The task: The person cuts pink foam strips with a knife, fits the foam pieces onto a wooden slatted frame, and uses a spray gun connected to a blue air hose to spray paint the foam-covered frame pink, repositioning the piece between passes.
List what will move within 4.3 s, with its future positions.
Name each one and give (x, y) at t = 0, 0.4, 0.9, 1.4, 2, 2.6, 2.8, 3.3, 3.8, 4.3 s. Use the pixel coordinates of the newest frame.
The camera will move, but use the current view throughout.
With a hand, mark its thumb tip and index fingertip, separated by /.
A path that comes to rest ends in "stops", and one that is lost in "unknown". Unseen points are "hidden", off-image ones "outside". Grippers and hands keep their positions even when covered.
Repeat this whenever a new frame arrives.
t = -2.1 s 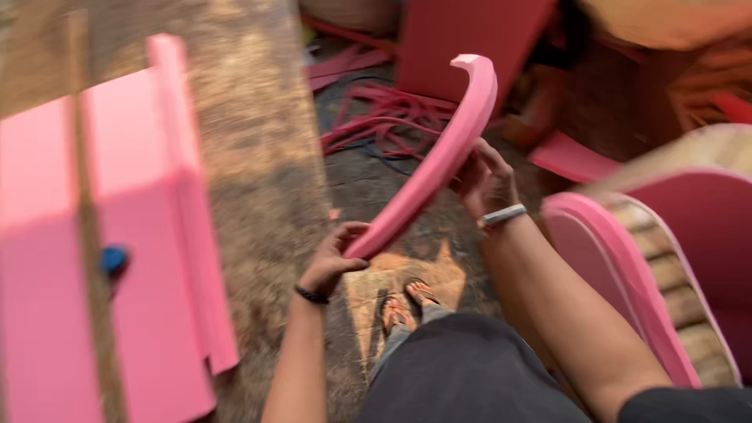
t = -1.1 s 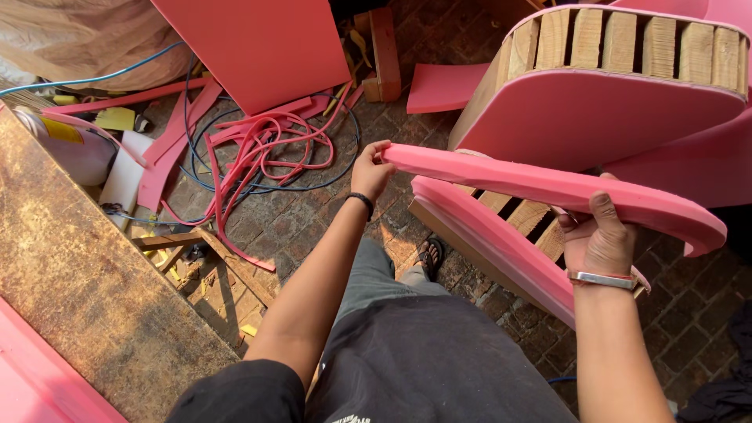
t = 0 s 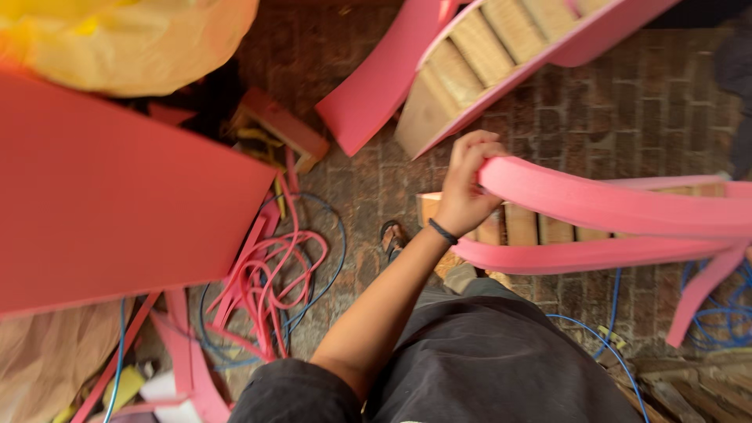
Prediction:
long pink foam strip: (623, 209) (604, 202) (561, 243) (572, 239) (569, 239) (569, 244) (568, 245) (576, 240) (585, 229) (575, 221)
left hand: (511, 186)/(504, 156) (494, 189)/(489, 152) (439, 208)/(441, 203) (460, 211)/(454, 193) (457, 213)/(456, 199) (460, 213)/(457, 203) (460, 213)/(457, 201) (464, 211)/(459, 211) (473, 210)/(458, 210) (465, 205)/(447, 204)
right hand: (701, 248)/(718, 218) (686, 232)/(702, 183) (628, 266)/(613, 219) (642, 265)/(628, 221) (629, 263)/(621, 218) (626, 268)/(617, 223) (626, 272)/(619, 227) (649, 266)/(636, 224) (652, 252)/(649, 211) (637, 237)/(631, 199)

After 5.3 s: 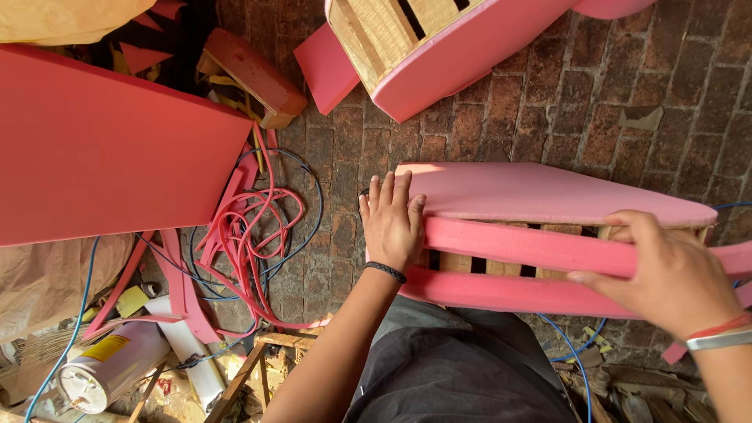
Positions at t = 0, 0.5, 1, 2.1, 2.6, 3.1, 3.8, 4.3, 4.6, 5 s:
long pink foam strip: (541, 248) (541, 245) (577, 242) (640, 243) (569, 235) (536, 231) (538, 230) (531, 219) (539, 209) (497, 212)
left hand: (422, 195)/(404, 171) (484, 221)/(471, 184) (516, 212)/(498, 179) (597, 237)/(561, 183) (626, 237)/(572, 182) (677, 239)/(617, 178) (681, 232)/(625, 201) (682, 215)/(644, 186) (583, 180)/(547, 165) (580, 172)/(547, 162)
right hand: (573, 277)/(607, 220) (579, 268)/(596, 234) (657, 271)/(685, 232) (709, 265)/(739, 230) (687, 246)/(694, 207) (672, 222)/(652, 197) (672, 164)/(638, 149) (692, 152)/(664, 138) (659, 170)/(638, 147) (637, 170)/(638, 142)

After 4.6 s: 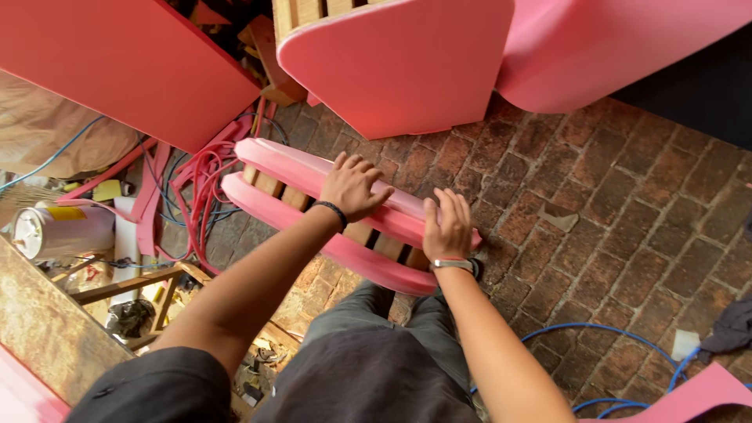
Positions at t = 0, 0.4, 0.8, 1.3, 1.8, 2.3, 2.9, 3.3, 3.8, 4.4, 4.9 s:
long pink foam strip: (353, 195) (326, 187) (338, 183) (324, 192) (339, 194) (334, 195) (325, 196) (345, 207) (351, 213) (314, 215) (337, 319)
left hand: (395, 191)/(384, 176) (391, 182)/(383, 172) (368, 172)/(369, 165) (320, 150)/(326, 139) (274, 123)/(297, 136) (292, 133)/(309, 145) (309, 156)/(315, 137) (327, 166)/(326, 148) (390, 213)/(385, 180) (408, 245)/(427, 220) (318, 385)/(339, 397)
right hand: (428, 194)/(438, 183) (430, 198)/(449, 184) (410, 178)/(430, 165) (339, 170)/(370, 159) (334, 162)/(353, 151) (337, 172)/(357, 156) (328, 173)/(344, 156) (428, 223)/(446, 206) (466, 218)/(474, 197) (464, 358)/(480, 367) outside

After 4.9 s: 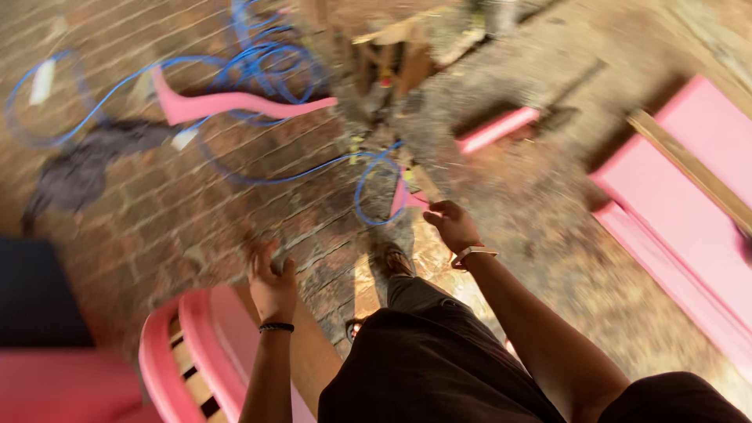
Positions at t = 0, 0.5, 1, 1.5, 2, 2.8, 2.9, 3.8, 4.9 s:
long pink foam strip: (156, 358) (156, 358) (156, 358) (156, 358) (156, 358) (148, 403) (144, 404) (134, 388) (138, 392)
long flat knife: (570, 88) (570, 88) (568, 84) (565, 84) (519, 64) (138, 214) (112, 262) (104, 295) (149, 280)
left hand: (289, 262)/(276, 245) (408, 230)/(405, 217) (408, 223)/(401, 214) (395, 229)/(388, 221) (375, 231)/(367, 225) (155, 308)/(144, 314) (157, 309)/(143, 313) (142, 318)/(138, 322) (142, 316)/(139, 312)
right hand: (425, 216)/(431, 210) (510, 172)/(520, 164) (511, 128)/(517, 123) (519, 131)/(556, 118) (530, 101)/(534, 100) (235, 227)/(229, 227) (221, 251)/(211, 248) (198, 280)/(166, 289) (219, 265)/(198, 275)

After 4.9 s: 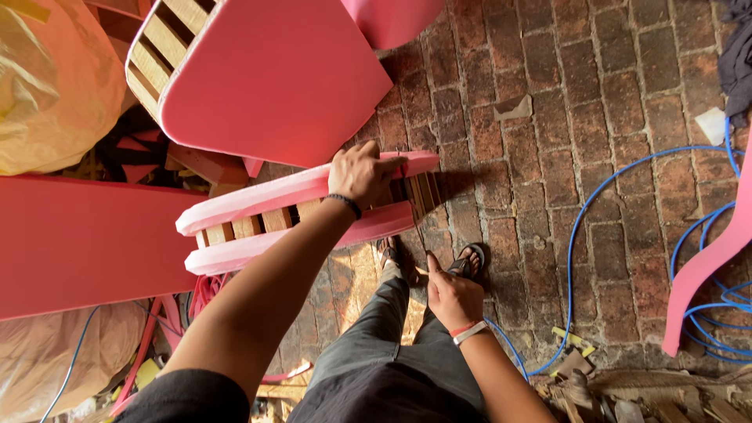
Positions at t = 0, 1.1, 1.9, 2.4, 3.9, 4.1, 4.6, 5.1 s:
long pink foam strip: (294, 188) (290, 188) (468, 113) stops
foam-covered slatted wooden frame: (308, 214) (308, 214) (308, 214) (299, 197) (320, 180) (380, 166) (522, 144) (543, 176)
long flat knife: (415, 217) (417, 207) (561, 188) (344, 82) (393, 90) (522, 29) hidden hidden
short pink foam offcut: hidden hidden (420, 104) (85, 247) (237, 324) stops
left hand: (398, 163)/(408, 155) (405, 168)/(392, 155) (385, 98)/(384, 104) (46, 305)/(61, 296) (311, 221)/(316, 180) (362, 215)/(375, 173) (350, 194)/(336, 198) (321, 201)/(325, 203)
right hand: (423, 261)/(420, 236) (429, 266)/(426, 240) (542, 268)/(559, 247) (376, 181)/(383, 168) (399, 119)/(398, 99) (528, 87)/(533, 58) outside/(749, 25) unknown

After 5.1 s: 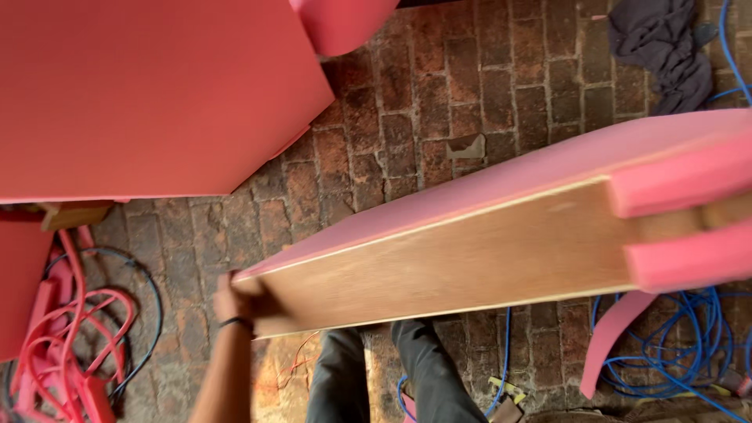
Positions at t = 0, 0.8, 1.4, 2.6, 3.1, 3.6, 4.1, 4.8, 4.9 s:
foam-covered slatted wooden frame: (505, 241) (300, 240) stops
long flat knife: hidden (514, 121) (418, 180) (414, 174) (433, 240) (471, 286) (486, 224) (494, 215) (488, 212)
small pink foam scraps: hidden hidden hidden hidden hidden (407, 190) (402, 238) (419, 265) (397, 272)
left hand: (231, 260)/(236, 259) (317, 249)/(303, 223) (409, 202)/(403, 175) (409, 201)/(405, 175) (409, 202)/(405, 176) (408, 194)/(404, 189) (406, 232)/(403, 226) (423, 257)/(420, 252) (404, 270)/(399, 263)

